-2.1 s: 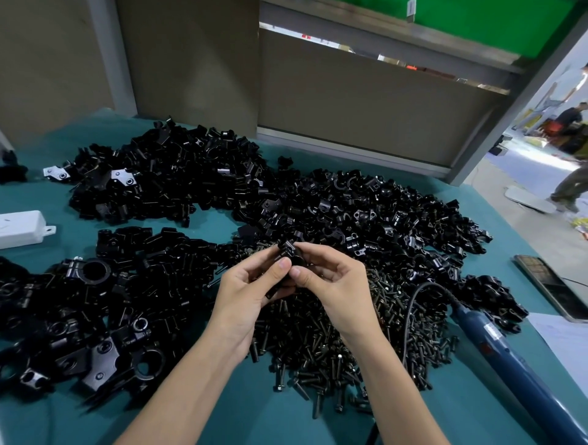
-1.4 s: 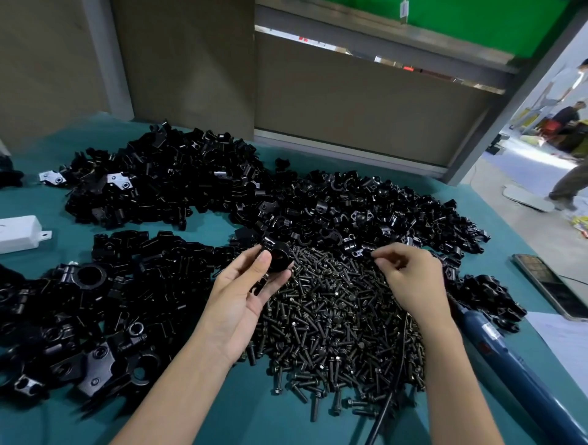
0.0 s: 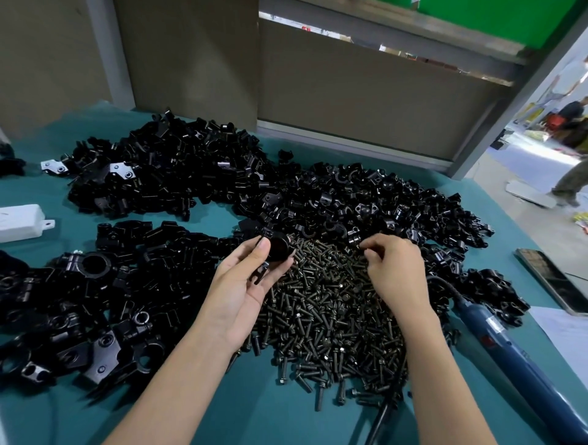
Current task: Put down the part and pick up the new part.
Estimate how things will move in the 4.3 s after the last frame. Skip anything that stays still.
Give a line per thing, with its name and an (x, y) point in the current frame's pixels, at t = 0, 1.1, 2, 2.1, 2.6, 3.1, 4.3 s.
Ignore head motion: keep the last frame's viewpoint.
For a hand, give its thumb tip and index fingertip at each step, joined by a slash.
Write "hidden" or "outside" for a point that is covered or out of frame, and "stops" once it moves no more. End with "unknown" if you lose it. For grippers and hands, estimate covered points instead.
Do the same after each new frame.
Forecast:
black ring clamp assembly: (275, 250) (283, 254) (285, 256) (285, 255) (268, 246) (269, 247) (249, 235)
small metal bolt: hidden (302, 244) (299, 252) (299, 251) (284, 245) (285, 246) (265, 233)
left hand: (267, 243)/(275, 239) (270, 244)/(282, 242) (274, 247)/(286, 243) (273, 246)/(287, 243) (257, 237)/(268, 234) (259, 237)/(269, 235) (238, 230)/(250, 225)
right hand: (370, 250)/(361, 246) (311, 244)/(304, 236) (305, 251)/(299, 249) (300, 248)/(300, 250) (288, 281)/(293, 279) (287, 280)/(295, 275) (301, 253)/(285, 240)

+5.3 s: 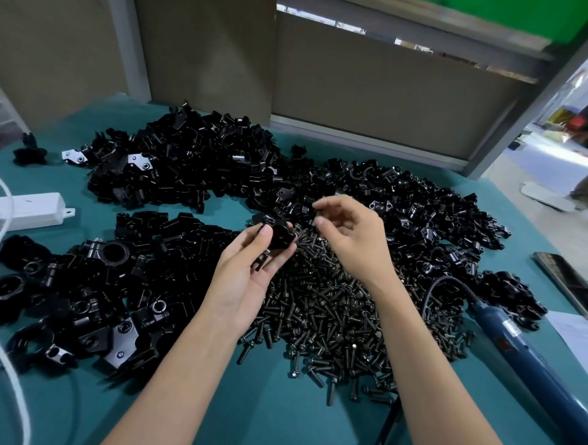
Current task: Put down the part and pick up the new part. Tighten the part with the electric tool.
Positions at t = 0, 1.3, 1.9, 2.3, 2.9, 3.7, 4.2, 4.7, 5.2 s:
black ring clamp assembly: (277, 235) (302, 250) (288, 244) (282, 249) (288, 253) (298, 265) stops
blue corded electric screwdriver: (531, 367) (531, 367) (522, 359) (519, 310) (509, 153) (456, 143) (451, 151) stops
small metal bolt: (315, 215) (296, 233) hidden hidden hidden hidden hidden hidden hidden
left hand: (268, 228)/(278, 224) (299, 246)/(302, 233) (282, 238)/(292, 230) (303, 258)/(292, 236) (314, 268)/(305, 230) (321, 285)/(319, 251) (328, 285)/(321, 252) (328, 281)/(316, 247) (324, 283)/(319, 251)
right hand: (317, 220)/(314, 208) (299, 233)/(302, 225) (495, 370)/(526, 368) unknown

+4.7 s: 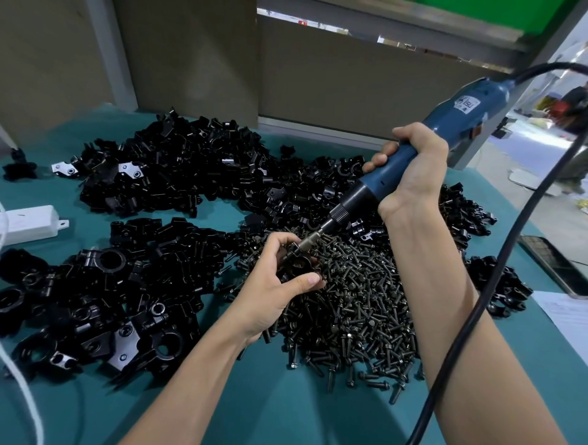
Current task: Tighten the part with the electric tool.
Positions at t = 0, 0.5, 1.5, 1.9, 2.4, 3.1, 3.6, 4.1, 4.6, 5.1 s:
blue corded electric screwdriver: (423, 144) (424, 144) (417, 144) (417, 140) (424, 132) (447, 125) (445, 128) (432, 132) stops
left hand: (322, 275)/(309, 243) (319, 277)/(312, 246) (319, 278)/(308, 250) (318, 277)/(305, 250) (328, 279)/(314, 252) (317, 278)/(312, 251) (312, 268)/(302, 249) (318, 276)/(304, 259) stops
right hand: (385, 135)/(397, 140) (383, 138)/(395, 142) (375, 137)/(388, 142) (373, 134)/(386, 140) (374, 131)/(387, 134) (421, 127)/(410, 109) (406, 125)/(411, 119) (391, 130)/(397, 130) stops

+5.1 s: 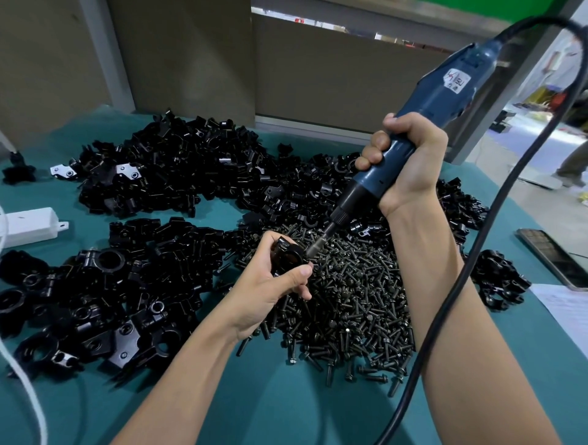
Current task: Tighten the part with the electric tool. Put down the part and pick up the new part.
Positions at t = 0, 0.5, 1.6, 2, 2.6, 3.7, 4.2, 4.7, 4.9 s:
blue corded electric screwdriver: (419, 126) (410, 124) (404, 122) (409, 116) hidden hidden (496, 334) stops
left hand: (314, 274)/(300, 253) (312, 271)/(297, 251) (307, 268)/(292, 244) (312, 265)/(294, 244) unknown
right hand: (380, 128)/(387, 128) (374, 129)/(381, 129) (366, 127)/(375, 127) (366, 120)/(370, 114) unknown

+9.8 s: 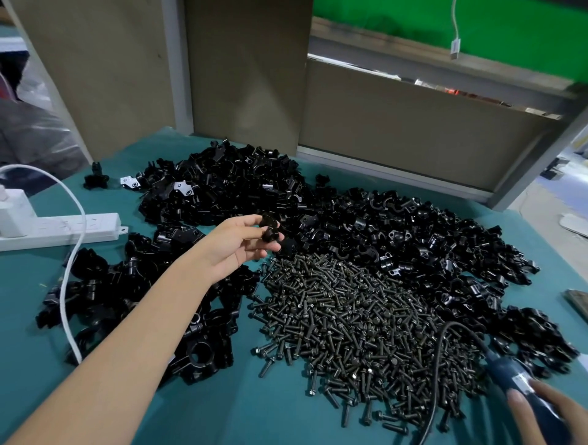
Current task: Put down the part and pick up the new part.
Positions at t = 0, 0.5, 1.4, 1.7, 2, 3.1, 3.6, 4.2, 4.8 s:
black half-ring clamp cap: hidden hidden (447, 285) (439, 287) (441, 288) (369, 267) (353, 265) (328, 261) (332, 266)
black clamp body: hidden hidden hidden hidden hidden (352, 289) (341, 284) (315, 269) (320, 275)

